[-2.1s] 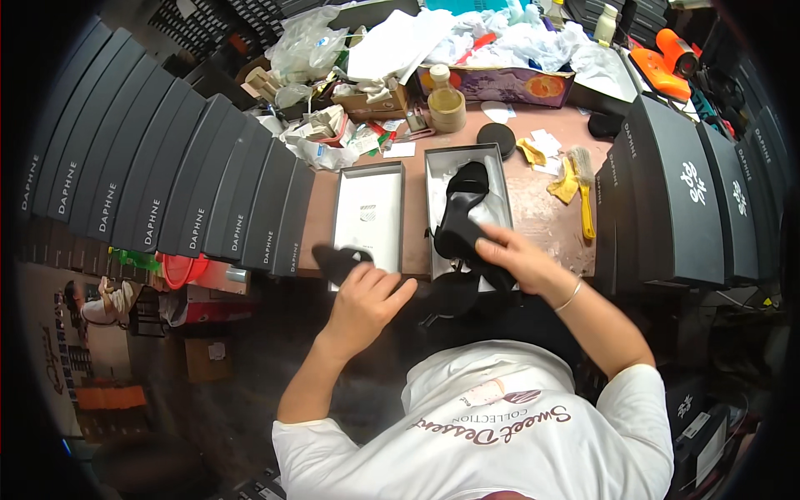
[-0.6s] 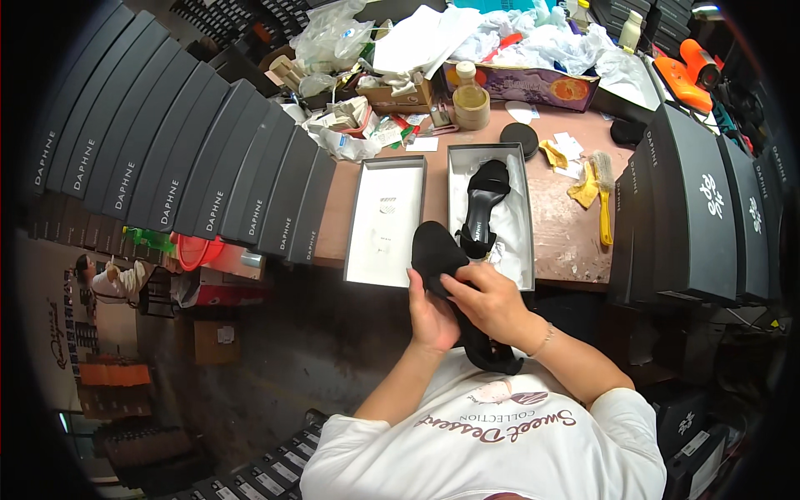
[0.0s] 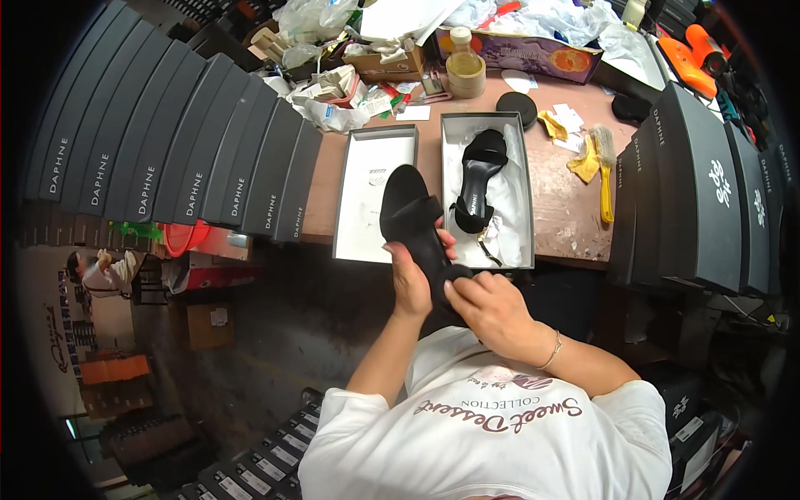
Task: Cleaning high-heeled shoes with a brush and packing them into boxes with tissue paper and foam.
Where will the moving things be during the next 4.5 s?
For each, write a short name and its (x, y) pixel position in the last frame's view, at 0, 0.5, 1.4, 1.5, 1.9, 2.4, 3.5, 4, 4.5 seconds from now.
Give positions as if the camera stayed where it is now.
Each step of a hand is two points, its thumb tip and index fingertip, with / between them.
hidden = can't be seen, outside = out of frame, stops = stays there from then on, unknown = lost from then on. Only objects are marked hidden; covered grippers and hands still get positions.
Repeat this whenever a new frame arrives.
black high-heeled sandal: (422, 237) (407, 246) (406, 256) (355, 253) (328, 223) (401, 243) (350, 215) (360, 208) (354, 213)
black sponge block: (458, 274) (497, 347) (483, 365) (509, 292) (542, 158) stops
left hand: (377, 244)/(438, 220) (343, 258)/(421, 199) (352, 275)/(396, 205) (298, 275)/(371, 202) (281, 235)/(347, 176) (346, 268)/(359, 213) (359, 199)/(375, 192) (367, 190)/(386, 185) (359, 196)/(375, 191)
right hand: (468, 315)/(449, 291) (515, 339)/(506, 331) (504, 340)/(489, 339) (542, 294)/(529, 286) (530, 225)/(529, 191) (473, 274)/(447, 231) (520, 190)/(515, 159) (524, 185)/(525, 155) (589, 193)/(606, 169)

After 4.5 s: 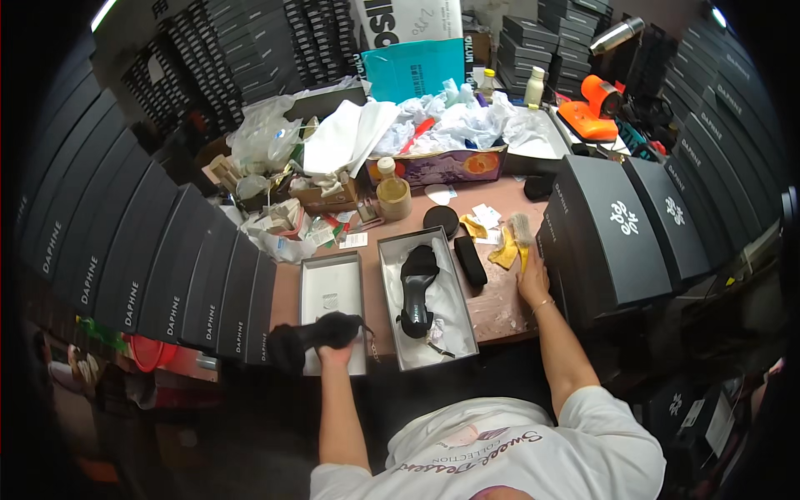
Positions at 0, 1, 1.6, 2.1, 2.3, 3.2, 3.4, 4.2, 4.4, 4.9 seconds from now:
black high-heeled sandal: (315, 336) (362, 419) (320, 391) (317, 304) stops
black high-heeled sandal: (416, 289) (416, 289) (416, 289) (418, 282) (418, 284) (370, 355) (335, 399) (323, 405) (326, 389) (405, 422)
yellow-handled brush: (522, 244) (382, 405) (422, 427) (412, 315) (409, 296) (427, 355) (402, 395) (425, 422) (514, 274) (501, 258)
left hand: (315, 320)/(329, 315) (305, 373)/(328, 362) (297, 359)/(327, 353) (342, 363)/(351, 356) (385, 364)/(408, 359) (374, 368)/(391, 358) (382, 376)/(406, 369) (307, 363)/(334, 354) (331, 363)/(372, 361) (420, 394)/(442, 401)
right hand: (520, 275)/(530, 248) (397, 416)/(374, 390) (420, 429)/(390, 408) (410, 335)/(412, 310) (413, 329)/(417, 312) (428, 379)/(420, 356) (418, 392)/(401, 379) (435, 422)/(406, 396) (510, 289)/(512, 263) (409, 261)/(405, 260)

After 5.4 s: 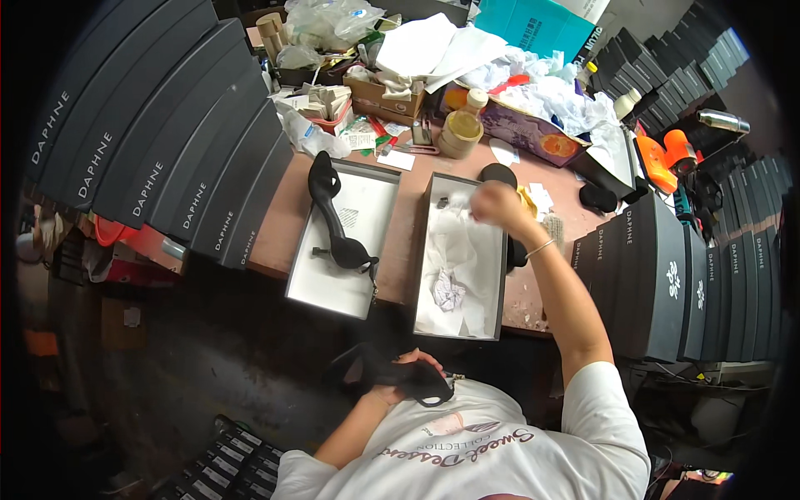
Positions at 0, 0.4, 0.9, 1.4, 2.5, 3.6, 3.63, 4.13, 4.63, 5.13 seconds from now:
black high-heeled sandal: (390, 375) (389, 375) (378, 370) (378, 371) (378, 372) (383, 371) (391, 372) (391, 320) (351, 207) (351, 207)
crumpled paper ball: (449, 291) (449, 291) (449, 291) (449, 291) (449, 291) (474, 319) (477, 315) (474, 321) (554, 274) hidden
left hand: (413, 350)/(433, 360) (408, 349)/(428, 361) (404, 347)/(423, 360) (403, 347)/(423, 360) (404, 345)/(423, 361) (367, 338)/(400, 316) (382, 350)/(413, 330) (368, 274)/(418, 289) (421, 244)/(409, 215) (443, 291)/(453, 285)
right hand: (472, 200)/(476, 206) (477, 202)/(473, 199) (445, 229)/(444, 228) (430, 202)/(429, 203) (518, 369)/(519, 369) (485, 322)/(482, 282) (487, 318)/(485, 278) (482, 321)/(480, 288) (554, 276)/(565, 258) (499, 228)/(512, 198)

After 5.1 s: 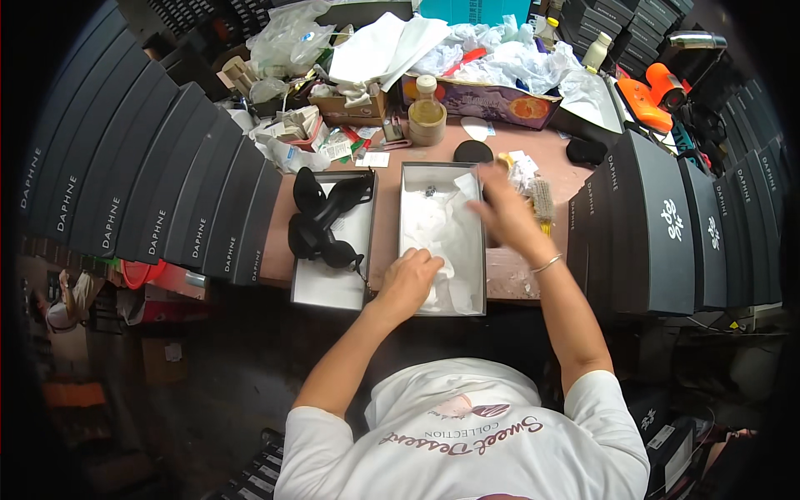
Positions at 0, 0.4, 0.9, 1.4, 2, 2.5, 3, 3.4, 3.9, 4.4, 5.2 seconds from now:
white tissue paper sheet: (442, 240) (412, 226) (527, 177) (562, 184) stops
translucent white foam sheet: hidden (437, 276) (437, 276) (442, 245) (432, 239) (453, 249) (473, 247) (461, 252) (430, 238) (431, 231) (432, 241)
left hand: (432, 273)/(440, 266) (349, 252)/(347, 244) (406, 213)/(410, 195) (410, 210)/(413, 195) (418, 278)/(386, 233) (442, 263)/(444, 246) (489, 329)/(469, 279) (448, 237)/(445, 216) (335, 176)/(339, 178) (454, 296)/(457, 258) (438, 286)/(454, 238)
right hand: (474, 202)/(479, 170) (483, 185)/(483, 174) (559, 189)/(562, 158) (514, 238)/(523, 201) (475, 225)/(472, 210) (484, 210)/(476, 204) (493, 211)/(489, 201) (494, 211)/(487, 204) (494, 199)/(490, 192) (519, 195)/(508, 185) (469, 259)/(475, 263)

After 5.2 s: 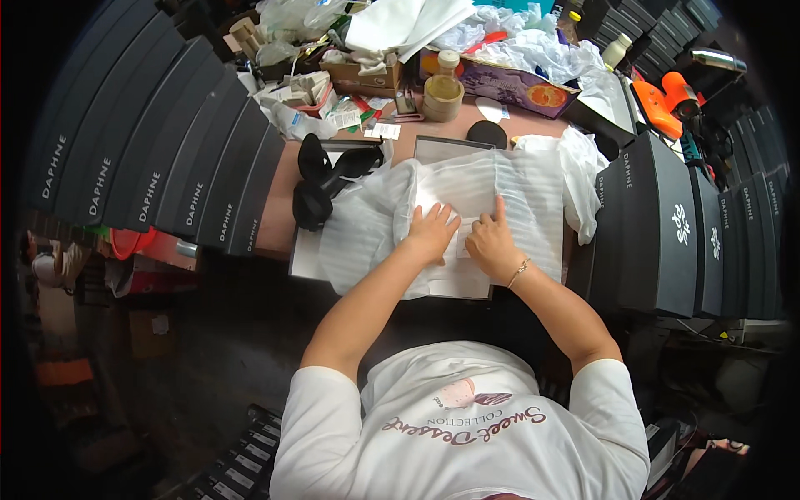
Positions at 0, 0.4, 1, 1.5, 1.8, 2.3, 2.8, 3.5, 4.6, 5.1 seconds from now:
translucent white foam sheet: (440, 219) (439, 216) (442, 218) (446, 211) (451, 211) (454, 210) (451, 207) (460, 210) (459, 215) (473, 217)
left hand: (438, 265)/(458, 217) (440, 266)/(456, 216) (455, 233)/(447, 221) (452, 216)/(443, 206) (450, 219)/(443, 208) (445, 218)/(438, 204) (436, 218)/(430, 203) (451, 222)/(448, 209) (433, 244)/(434, 214) (414, 204)/(399, 207)
right hand: (474, 240)/(479, 244) (482, 227)/(482, 227) (482, 241)/(479, 242) (468, 246)/(467, 243) (506, 314)/(497, 308) (502, 310)/(502, 304) (532, 348)/(531, 347) (449, 273)/(450, 272) (514, 285)/(524, 244) (431, 275)/(417, 220)

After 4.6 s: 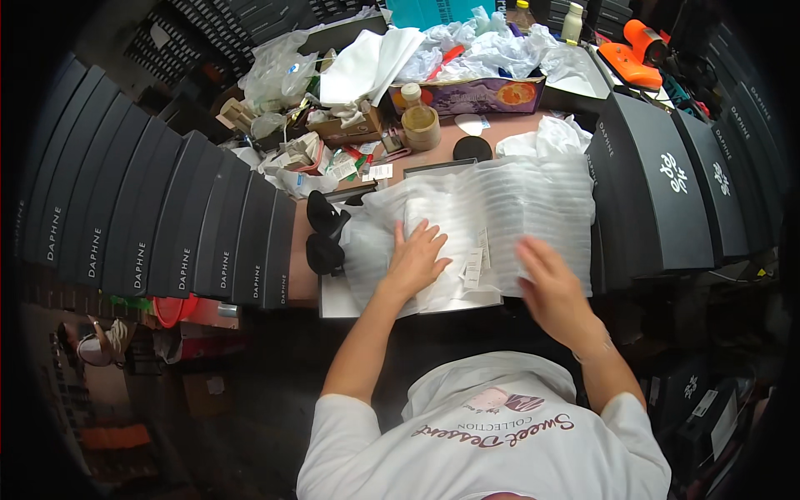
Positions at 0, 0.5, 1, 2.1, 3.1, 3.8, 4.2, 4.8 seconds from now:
translucent white foam sheet: (465, 231) (483, 230) (445, 255) (434, 239) stops
open gray shoebox: (452, 236) (452, 236) (435, 249) stops
left hand: (447, 263)/(443, 235) (425, 230)/(414, 235) (390, 254)/(387, 255) (423, 410)/(417, 406) (369, 382)/(366, 379) (361, 334)/(364, 335) (328, 320)/(327, 314) (455, 292)/(457, 278)
right hand: (523, 287)/(520, 245) (455, 293)/(432, 244) (474, 271)/(488, 218) (492, 240)/(485, 239) (489, 260)/(491, 258) (497, 245)/(496, 241) (524, 265)/(523, 257) (513, 173)/(508, 164)

